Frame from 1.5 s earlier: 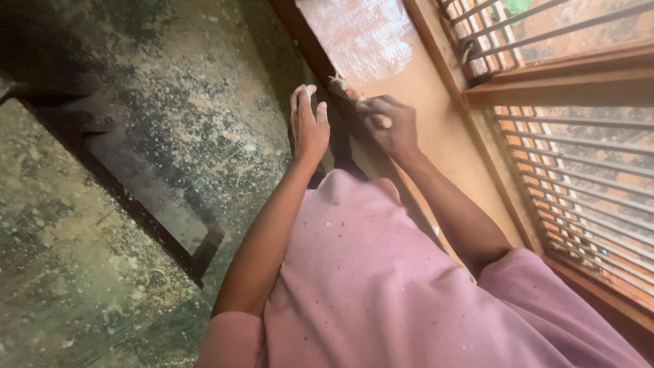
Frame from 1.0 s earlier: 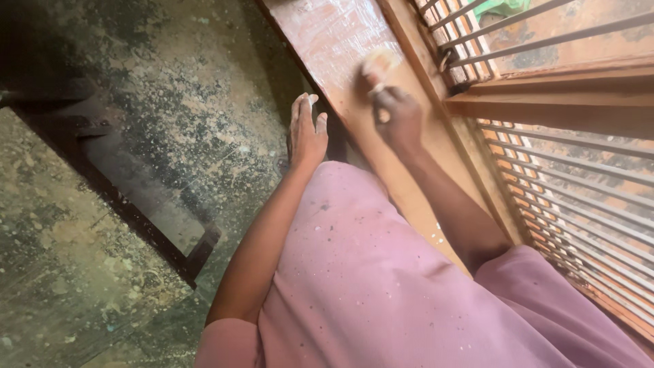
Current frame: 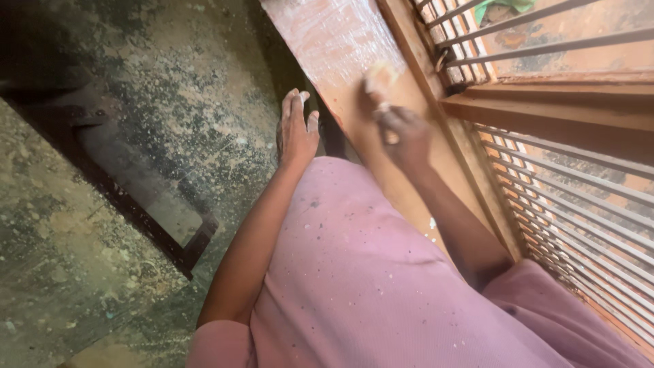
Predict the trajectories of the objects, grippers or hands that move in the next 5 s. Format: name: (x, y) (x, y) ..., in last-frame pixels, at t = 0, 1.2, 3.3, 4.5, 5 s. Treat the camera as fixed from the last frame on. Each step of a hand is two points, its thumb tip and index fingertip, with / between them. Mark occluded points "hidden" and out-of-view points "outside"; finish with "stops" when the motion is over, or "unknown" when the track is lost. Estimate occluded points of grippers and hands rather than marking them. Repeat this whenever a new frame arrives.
wide wooden-handled paintbrush: (380, 96) (393, 68) hidden outside (402, 38)
left hand: (313, 114)/(305, 94) (306, 115)/(296, 93) (281, 71)/(270, 50) (293, 81)/(280, 59) (309, 102)/(297, 82)
right hand: (378, 119)/(376, 111) (392, 92)/(393, 81) unknown

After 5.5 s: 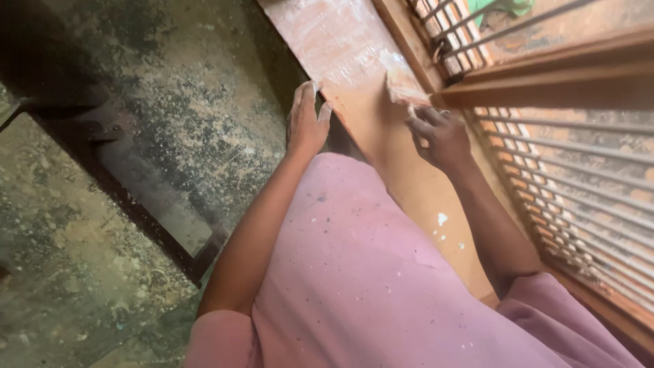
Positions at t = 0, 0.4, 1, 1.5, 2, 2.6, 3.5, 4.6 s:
wide wooden-handled paintbrush: (409, 97) (397, 89) (388, 138) (353, 79) (364, 131) (365, 136) (403, 153) (424, 105)
left hand: (327, 108)/(318, 87) (324, 128)/(315, 111) (320, 156)/(313, 142) (315, 131)/(305, 117) (318, 136)/(306, 124) (321, 142)/(309, 129) (336, 143)/(327, 128) (353, 149)/(345, 134)
right hand: (412, 129)/(406, 122) (408, 102)/(403, 96) (401, 151)/(391, 144) (374, 97)/(366, 92) (384, 132)/(373, 132) (389, 150)/(377, 149) (426, 161)/(414, 157) (434, 124)/(427, 114)

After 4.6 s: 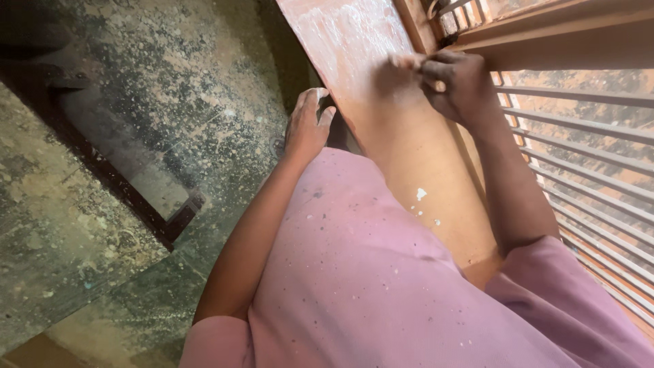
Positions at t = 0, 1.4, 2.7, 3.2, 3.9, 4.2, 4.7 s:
wide wooden-handled paintbrush: (411, 63) (373, 153) (397, 116) (408, 126) (439, 152) (435, 96) (443, 151)
left hand: (332, 110)/(324, 93) (309, 134)/(302, 120) (356, 140)/(347, 125) (362, 148)/(354, 131) stops
right hand: (420, 86)/(413, 74) (393, 164)/(386, 155) (420, 137)/(413, 131) (424, 137)/(424, 126) (456, 163)/(450, 159) (441, 128)/(439, 118) (453, 168)/(444, 163)

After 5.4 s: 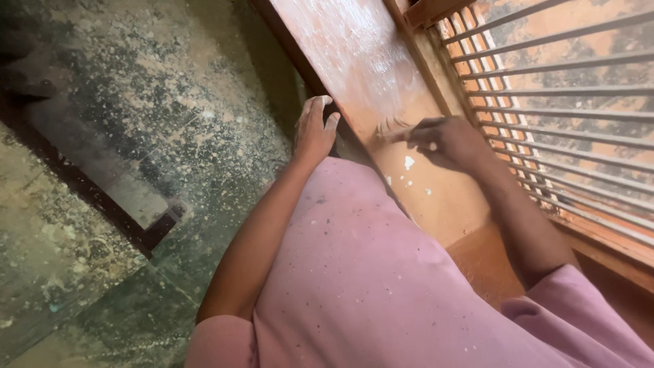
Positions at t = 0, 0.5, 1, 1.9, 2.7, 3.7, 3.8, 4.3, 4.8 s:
wide wooden-handled paintbrush: (400, 136) (354, 102) (375, 128) (388, 98) (361, 109) (347, 88) (351, 79) outside outside
left hand: (337, 113)/(329, 98) (327, 137)/(321, 122) (329, 140)/(323, 125) (331, 120)/(324, 106) (320, 117)/(311, 104) (299, 121)/(291, 108) (293, 119)/(284, 106) (260, 65)/(251, 52) outside
right hand: (420, 144)/(411, 142) (376, 121)/(369, 113) (394, 136)/(388, 122) (408, 110)/(403, 103) (377, 120)/(377, 114) (365, 109)/(362, 99) (366, 104)/(365, 93) outside unknown

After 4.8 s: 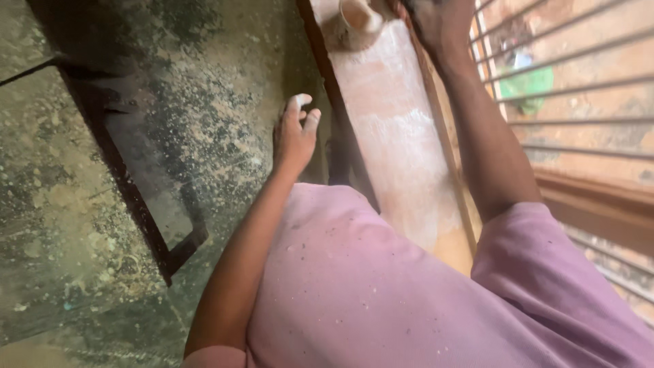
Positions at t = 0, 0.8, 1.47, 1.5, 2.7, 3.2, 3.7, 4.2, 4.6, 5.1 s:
wide wooden-handled paintbrush: (406, 78) outside outside (389, 2) (412, 32) (415, 19) (404, 55) (423, 70) (456, 179) (468, 264)
left hand: (317, 113)/(307, 100) (337, 108)/(330, 93) (331, 111)/(324, 99) (331, 111)/(324, 98) (320, 111)/(312, 98) (321, 111)/(314, 98) (325, 114)/(317, 101) (326, 149)/(321, 132) (344, 208)/(341, 192) (389, 239)/(388, 220)

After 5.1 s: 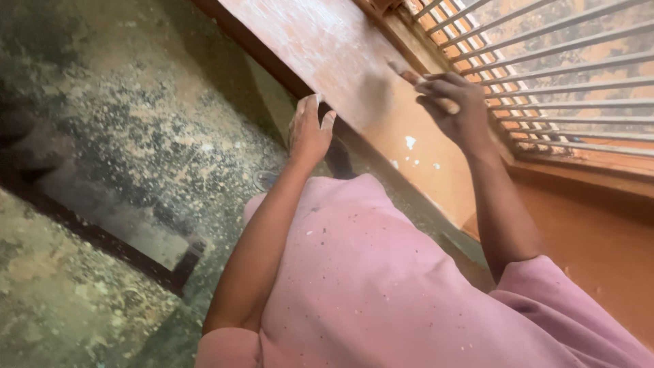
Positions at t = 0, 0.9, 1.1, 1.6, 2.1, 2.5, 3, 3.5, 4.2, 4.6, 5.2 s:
wide wooden-handled paintbrush: (414, 79) (399, 42) (412, 72) (416, 73) (431, 135) (407, 80) (411, 134) (400, 151) (391, 138) (432, 152) (425, 137)
left hand: (333, 113)/(322, 96) (369, 129)/(354, 116) (366, 132)/(352, 118) (374, 134)/(361, 121) (367, 138)/(352, 126) (367, 140)/(353, 128) (360, 147)/(347, 136) (354, 160)/(343, 148) (368, 170)/(356, 159) (383, 165)/(371, 154) (385, 171)/(374, 160)
right hand: (420, 97)/(420, 86) (417, 62)/(412, 56) (429, 90)/(419, 86) (433, 82)/(425, 74) (451, 134)/(435, 132) (422, 100)/(418, 94) (430, 128)/(418, 124) (421, 162)/(412, 155) (410, 144)/(402, 140) (447, 152)/(434, 154) (441, 148)/(429, 147)

